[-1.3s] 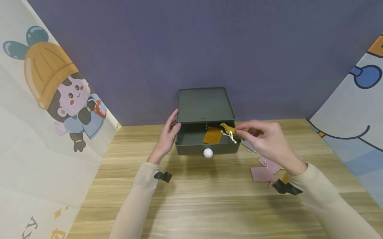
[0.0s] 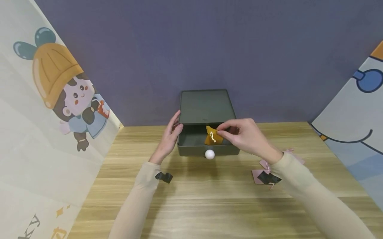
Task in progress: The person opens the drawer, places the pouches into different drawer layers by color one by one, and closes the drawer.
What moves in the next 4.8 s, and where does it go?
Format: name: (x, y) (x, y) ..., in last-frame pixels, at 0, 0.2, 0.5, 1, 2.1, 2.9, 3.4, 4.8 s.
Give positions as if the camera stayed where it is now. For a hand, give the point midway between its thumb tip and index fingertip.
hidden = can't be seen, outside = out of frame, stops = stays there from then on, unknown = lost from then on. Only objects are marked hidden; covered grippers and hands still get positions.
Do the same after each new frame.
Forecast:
mustard yellow drawstring pouch: (214, 134) (213, 134) (212, 133) (208, 132) (207, 139) stops
right hand: (220, 133) (218, 133) (215, 133) (211, 133) (212, 131) (221, 127) (225, 131) (248, 142)

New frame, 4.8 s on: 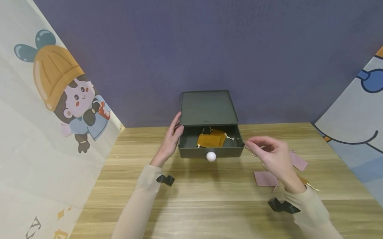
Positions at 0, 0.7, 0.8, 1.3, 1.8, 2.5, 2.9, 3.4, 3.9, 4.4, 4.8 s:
mustard yellow drawstring pouch: (303, 181) (303, 181) (303, 181) (303, 181) (303, 181) (303, 181) (303, 181) (297, 185) (299, 187) stops
right hand: (250, 144) (258, 153) (259, 154) (265, 159) (275, 164) (286, 174) (296, 179) (302, 184) (301, 188) stops

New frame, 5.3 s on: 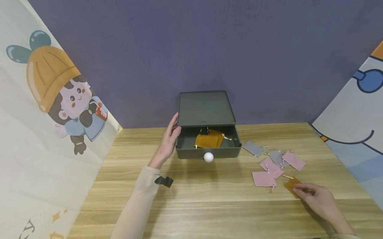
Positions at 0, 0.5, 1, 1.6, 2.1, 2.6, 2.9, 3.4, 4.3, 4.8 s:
mustard yellow drawstring pouch: (293, 187) (293, 187) (291, 187) (289, 184) (288, 181) (286, 178) (283, 176) (279, 172) (275, 169) (271, 165)
right hand: (297, 190) (298, 189) (297, 188) (296, 184) (294, 183) (291, 181) (288, 179) (285, 174) (281, 171) (276, 167)

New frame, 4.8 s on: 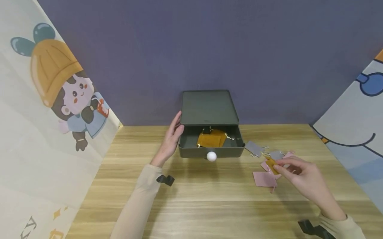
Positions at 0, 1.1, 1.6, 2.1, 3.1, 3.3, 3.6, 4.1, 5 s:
mustard yellow drawstring pouch: (273, 165) (272, 160) (269, 156) (267, 153) (259, 145) (255, 143) (248, 140) (239, 138) (228, 136)
right hand: (279, 167) (280, 160) (276, 156) (275, 153) (268, 145) (263, 143) (256, 141) (248, 139) (234, 134)

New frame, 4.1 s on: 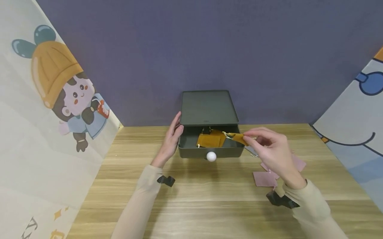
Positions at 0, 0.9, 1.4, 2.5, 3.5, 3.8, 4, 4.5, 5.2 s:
mustard yellow drawstring pouch: (239, 138) (227, 136) (220, 136) (215, 137) stops
right hand: (247, 139) (234, 134) (224, 132) (225, 138) (211, 165) (210, 164) (211, 164) (214, 159) (214, 156)

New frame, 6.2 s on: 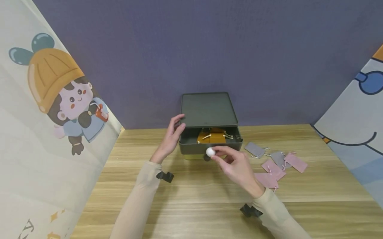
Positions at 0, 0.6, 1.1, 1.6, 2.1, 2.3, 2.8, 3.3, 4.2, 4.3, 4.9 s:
right hand: (213, 156) (213, 154) (213, 153) (213, 150) (213, 149) (213, 148) (213, 147) (213, 146) (213, 144) stops

